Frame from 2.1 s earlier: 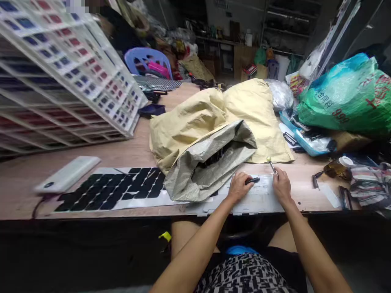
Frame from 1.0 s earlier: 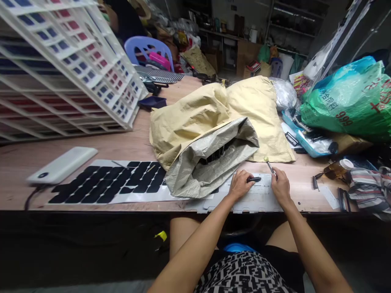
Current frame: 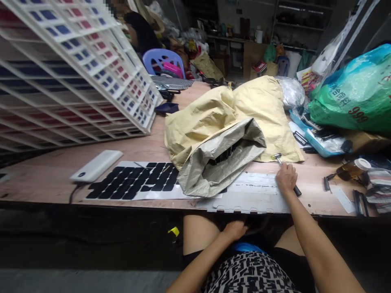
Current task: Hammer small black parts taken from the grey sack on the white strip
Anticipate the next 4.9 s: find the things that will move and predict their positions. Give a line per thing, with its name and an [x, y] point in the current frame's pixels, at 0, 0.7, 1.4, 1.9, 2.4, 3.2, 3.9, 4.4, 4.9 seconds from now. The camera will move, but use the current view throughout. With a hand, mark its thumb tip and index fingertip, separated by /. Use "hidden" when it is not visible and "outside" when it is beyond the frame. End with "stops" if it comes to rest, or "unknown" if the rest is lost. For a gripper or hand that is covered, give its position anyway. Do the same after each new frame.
small hammer with yellow tip: [286, 173] [285, 175] [286, 173] [279, 188] [270, 193] [286, 177] stops
small black plastic part: hidden hidden [260, 181] [260, 181] [258, 180] [270, 227] hidden hidden hidden
small black plastic part: hidden hidden hidden hidden hidden hidden hidden [239, 167] [261, 180]
left hand: [249, 228]/[248, 228] [236, 150]/[234, 147] [261, 184]/[260, 180] [261, 183]/[262, 180] [262, 183]/[262, 181] [267, 225]/[269, 220] [236, 162]/[237, 164] [242, 167]/[241, 165] [260, 182]/[260, 179]
right hand: [282, 169]/[282, 163] [281, 170]/[282, 164] [284, 169]/[281, 163] [280, 194]/[277, 184] [272, 196]/[268, 188] [283, 172]/[283, 165] stops

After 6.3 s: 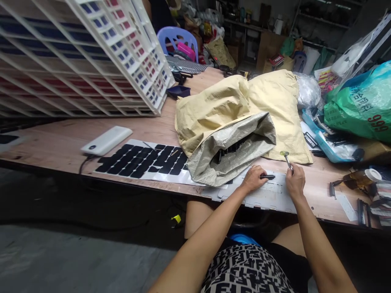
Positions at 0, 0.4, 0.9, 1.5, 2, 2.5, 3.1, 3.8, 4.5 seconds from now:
small hammer with yellow tip: [291, 168] [292, 173] [291, 173] [291, 174] [291, 174] [290, 169] [279, 187] [286, 170] [288, 177]
small black plastic part: [267, 177] [270, 188] hidden hidden hidden hidden hidden hidden hidden
small black plastic part: hidden hidden hidden hidden [265, 177] [263, 177] [263, 176] [264, 175] [261, 226]
left hand: [267, 179]/[267, 177] [271, 194]/[270, 189] [252, 217]/[250, 215] [226, 157]/[221, 158] [265, 181]/[267, 177] [262, 179]/[263, 175] [263, 178]/[264, 175] [264, 178]/[264, 174] [260, 228]/[261, 225]
right hand: [290, 171]/[289, 164] [288, 168]/[289, 163] [287, 168]/[289, 163] [287, 168]/[289, 164] [287, 169]/[289, 164] [290, 170]/[289, 165] [280, 190]/[277, 181] [286, 172]/[284, 164] [284, 171]/[284, 165]

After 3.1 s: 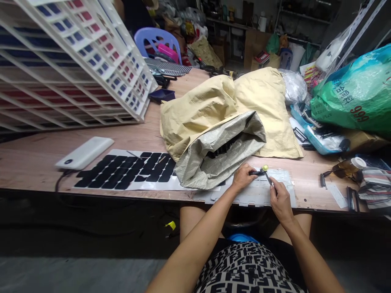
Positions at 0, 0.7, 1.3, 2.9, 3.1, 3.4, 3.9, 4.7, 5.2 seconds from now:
small hammer with yellow tip: [271, 182] [278, 166] [281, 171] [280, 172] [279, 173] [280, 172] [280, 169] [276, 183] [278, 169]
small black plastic part: [257, 173] [257, 173] [258, 222] hidden hidden hidden hidden hidden hidden
small black plastic part: hidden hidden hidden hidden [216, 164] [259, 178] [257, 175] stops
left hand: [256, 175]/[257, 172] [257, 175]/[257, 171] [256, 225]/[257, 221] [208, 169]/[204, 170] [220, 167]/[218, 163] [261, 180]/[261, 178] [258, 177]/[259, 173] stops
right hand: [273, 186]/[269, 177] [278, 168]/[276, 160] [277, 166]/[276, 160] [276, 169]/[276, 162] [276, 168]/[276, 162] [276, 168]/[276, 162] [280, 170]/[278, 163] [276, 187]/[272, 179] [279, 173]/[277, 165]

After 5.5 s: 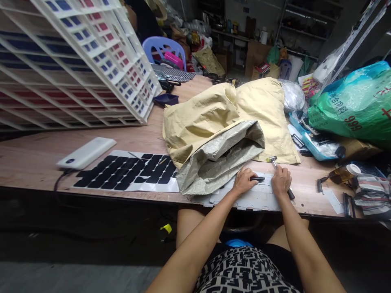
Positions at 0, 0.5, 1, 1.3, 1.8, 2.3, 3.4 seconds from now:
small hammer with yellow tip: [281, 177] [281, 177] [280, 178] [280, 178] [280, 179] [277, 184] [277, 171]
left hand: [258, 181]/[258, 178] [248, 224]/[246, 223] [226, 164]/[224, 167] [214, 157]/[210, 160] [254, 182]/[254, 181] [256, 181]/[256, 179] [256, 182]/[257, 179]
right hand: [278, 172]/[277, 166] [277, 172]/[277, 166] [277, 172]/[277, 167] [276, 173]/[277, 166] [276, 174]/[276, 168] [278, 186]/[275, 179] [277, 173]/[275, 166]

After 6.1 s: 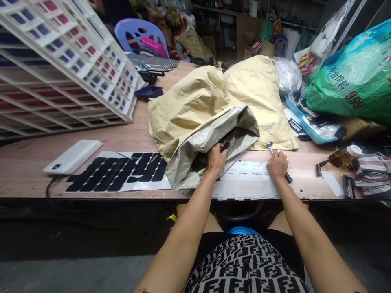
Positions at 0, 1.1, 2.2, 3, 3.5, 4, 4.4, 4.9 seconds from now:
small hammer with yellow tip: [278, 162] [270, 174] [279, 162] [279, 163] [278, 164] [279, 159] [271, 175] [272, 176]
small black plastic part: [224, 147] [253, 167] [252, 167] hidden hidden hidden hidden hidden
small black plastic part: hidden hidden hidden hidden [221, 145] [251, 166] stops
left hand: [227, 151]/[226, 148] [254, 171]/[254, 167] [255, 171]/[255, 168] [256, 204]/[257, 203] [226, 149]/[223, 147] [253, 168]/[251, 166] stops
right hand: [273, 157]/[274, 151] [271, 180]/[268, 171] [275, 157]/[275, 152] [274, 158]/[275, 152] [274, 158]/[275, 153] [279, 162]/[277, 155] [271, 178]/[268, 172] [273, 179]/[270, 170]

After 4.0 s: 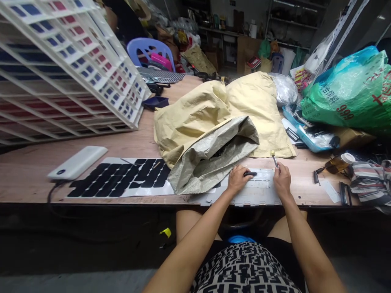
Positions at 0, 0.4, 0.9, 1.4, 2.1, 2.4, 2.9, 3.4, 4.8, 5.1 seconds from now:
small hammer with yellow tip: [277, 166] [269, 182] [271, 182] [267, 185] [274, 161] [277, 170] [276, 169] [276, 169] [275, 167] [270, 179]
left hand: [252, 175]/[251, 173] [252, 176]/[251, 173] [253, 178]/[252, 174] [253, 177]/[252, 174] [254, 176]/[253, 174] [250, 180]/[251, 181] [245, 214]/[244, 219] [218, 161]/[220, 162] [250, 177]/[252, 173] [251, 176]/[252, 173]
right hand: [277, 169]/[276, 162] [270, 184]/[267, 179] [271, 185]/[269, 176] [268, 187]/[264, 179] [274, 164]/[272, 158] [272, 164]/[273, 158] [271, 165]/[272, 158] [271, 165]/[272, 158] [276, 167]/[273, 161] [271, 183]/[268, 176]

